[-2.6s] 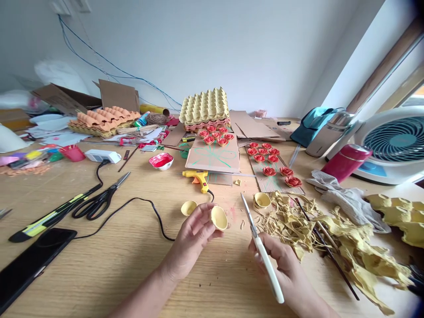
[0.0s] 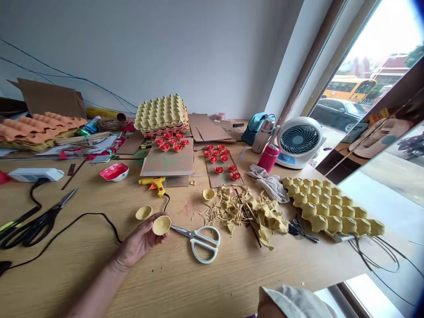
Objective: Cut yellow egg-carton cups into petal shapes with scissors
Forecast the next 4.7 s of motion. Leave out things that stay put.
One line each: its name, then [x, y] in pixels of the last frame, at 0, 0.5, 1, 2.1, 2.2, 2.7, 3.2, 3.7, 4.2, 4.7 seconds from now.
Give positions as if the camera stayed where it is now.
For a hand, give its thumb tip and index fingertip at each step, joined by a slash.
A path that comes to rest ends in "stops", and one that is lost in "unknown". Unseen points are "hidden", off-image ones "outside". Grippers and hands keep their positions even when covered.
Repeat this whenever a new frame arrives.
white-handled scissors: [197, 238] [197, 238] [194, 239] [195, 247] [196, 247] [195, 247] [196, 249] [198, 248] [195, 253] [196, 254]
yellow egg-carton cup: [162, 225] [159, 220] [158, 230] [174, 205] [174, 206] [173, 207] [175, 208] [179, 206] [178, 209] [178, 211]
left hand: [156, 222]/[163, 214] [155, 221]/[166, 207] [151, 230]/[164, 218] [173, 210]/[174, 200] [173, 211]/[174, 200] [174, 212]/[175, 201] [175, 214]/[176, 202] [174, 212]/[175, 206] [184, 219]/[182, 231] [184, 222]/[182, 233]

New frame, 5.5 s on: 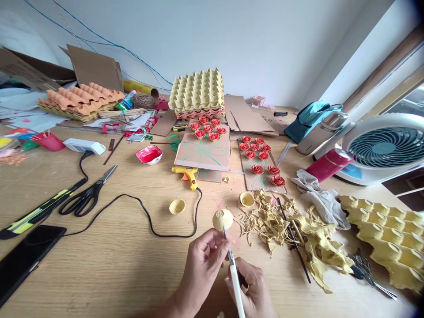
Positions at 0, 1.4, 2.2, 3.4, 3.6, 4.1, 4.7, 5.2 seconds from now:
yellow egg-carton cup: [223, 220] [208, 228] [221, 226] [221, 228] stops
left hand: [230, 239]/[228, 246] [205, 210]/[202, 225] [214, 231]/[219, 225] [219, 236]/[222, 236] [220, 237]/[222, 237] [221, 242]/[223, 242] [221, 242]/[225, 239] [221, 238]/[223, 234]
right hand: [221, 276]/[236, 287] [231, 294]/[220, 295] [223, 276]/[232, 281] [225, 281]/[226, 278] stops

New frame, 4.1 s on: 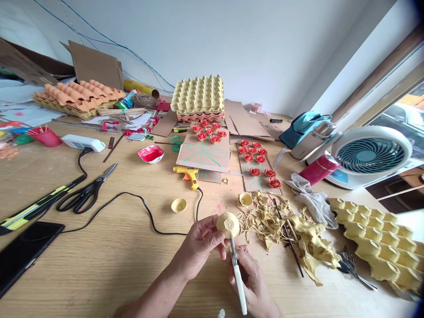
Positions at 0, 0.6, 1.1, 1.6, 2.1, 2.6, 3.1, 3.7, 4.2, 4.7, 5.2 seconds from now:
yellow egg-carton cup: [228, 225] [227, 226] [228, 223] [228, 223] [229, 222] [227, 222] [227, 222] [226, 222] [225, 225] [223, 218] [216, 216]
left hand: [227, 235]/[227, 236] [227, 235]/[229, 233] [226, 232]/[227, 229] [225, 231]/[225, 227] [226, 230]/[226, 228] [225, 229]/[226, 228] [225, 230]/[225, 231] [239, 238]/[227, 240] [238, 235]/[229, 240] [224, 229]/[224, 232] [210, 219]/[210, 220]
right hand: [229, 275]/[227, 271] [230, 277]/[230, 274] [229, 275]/[227, 273] [231, 271]/[233, 276] [230, 272]/[232, 276] [229, 272]/[229, 275] [229, 273]/[229, 277] [228, 272]/[225, 274] [228, 274]/[230, 280] [228, 277]/[232, 284] [229, 282]/[224, 282]

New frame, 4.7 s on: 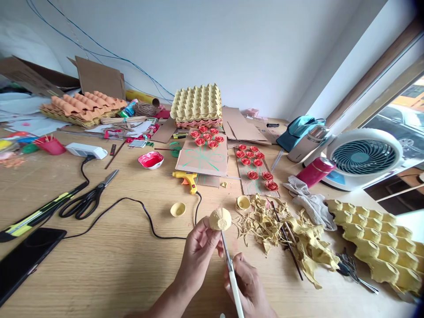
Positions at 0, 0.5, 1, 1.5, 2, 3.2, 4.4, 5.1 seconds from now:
yellow egg-carton cup: [220, 220] [212, 218] [220, 226] [224, 225] [223, 225] [226, 227] [223, 228] [222, 231]
left hand: [220, 231]/[220, 234] [206, 221]/[208, 223] [212, 222]/[215, 226] [223, 238]/[219, 239] [224, 239]/[221, 242] [227, 238]/[224, 244] [236, 243]/[227, 243] [235, 245]/[227, 244]
right hand: [226, 280]/[230, 288] [227, 284]/[222, 286] [224, 283]/[223, 285] [226, 276]/[232, 284] [226, 276]/[230, 281] [228, 277]/[226, 276] [228, 275]/[232, 282] [227, 280]/[230, 285]

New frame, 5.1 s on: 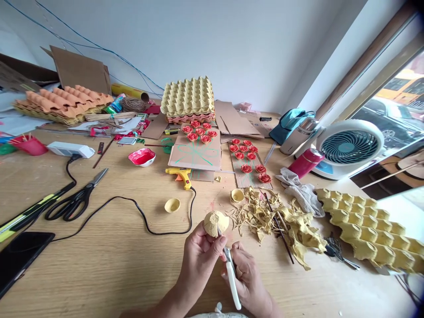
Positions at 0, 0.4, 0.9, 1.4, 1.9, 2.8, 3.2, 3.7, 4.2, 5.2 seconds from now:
white-handled scissors: [229, 262] [224, 264] [251, 230] [253, 231] [255, 233] [221, 254] [223, 255] [224, 255] [225, 256] [224, 261]
yellow egg-carton cup: [216, 223] [203, 214] [226, 236] [231, 235] [230, 233] [206, 209] [211, 215] [211, 216] [211, 216] [209, 220]
left hand: [228, 235]/[221, 236] [206, 222]/[205, 223] [224, 234]/[221, 237] [231, 244]/[230, 242] [226, 234]/[225, 238] [203, 218]/[203, 217] [209, 221]/[209, 224] [208, 222]/[209, 223] [209, 222]/[211, 223] [224, 232]/[212, 236]
right hand: [222, 269]/[226, 274] [219, 273]/[231, 281] [236, 246]/[235, 233] [242, 238]/[242, 229] [237, 240]/[241, 233] [215, 269]/[218, 270] [219, 269]/[222, 272] [218, 267]/[219, 271] [220, 263]/[223, 273] [218, 269]/[229, 282]

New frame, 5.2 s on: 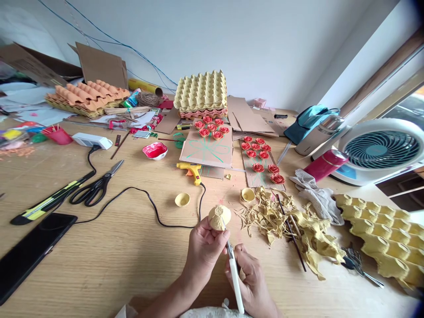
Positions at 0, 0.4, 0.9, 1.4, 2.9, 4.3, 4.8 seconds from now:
white-handled scissors: [232, 260] [231, 258] [254, 249] [267, 227] [259, 231] [254, 229] [254, 229]
yellow egg-carton cup: [219, 217] [218, 213] [225, 217] [241, 238] hidden [212, 198] [212, 198]
left hand: [235, 231]/[222, 233] [224, 224]/[221, 223] [228, 226]/[222, 233] [241, 249]/[234, 255] [210, 210]/[210, 213] unknown
right hand: [226, 267]/[237, 281] [225, 266]/[231, 277] [246, 262]/[240, 255] [249, 239]/[251, 228] [246, 245]/[243, 237] [241, 246]/[242, 237] [239, 246]/[240, 237]

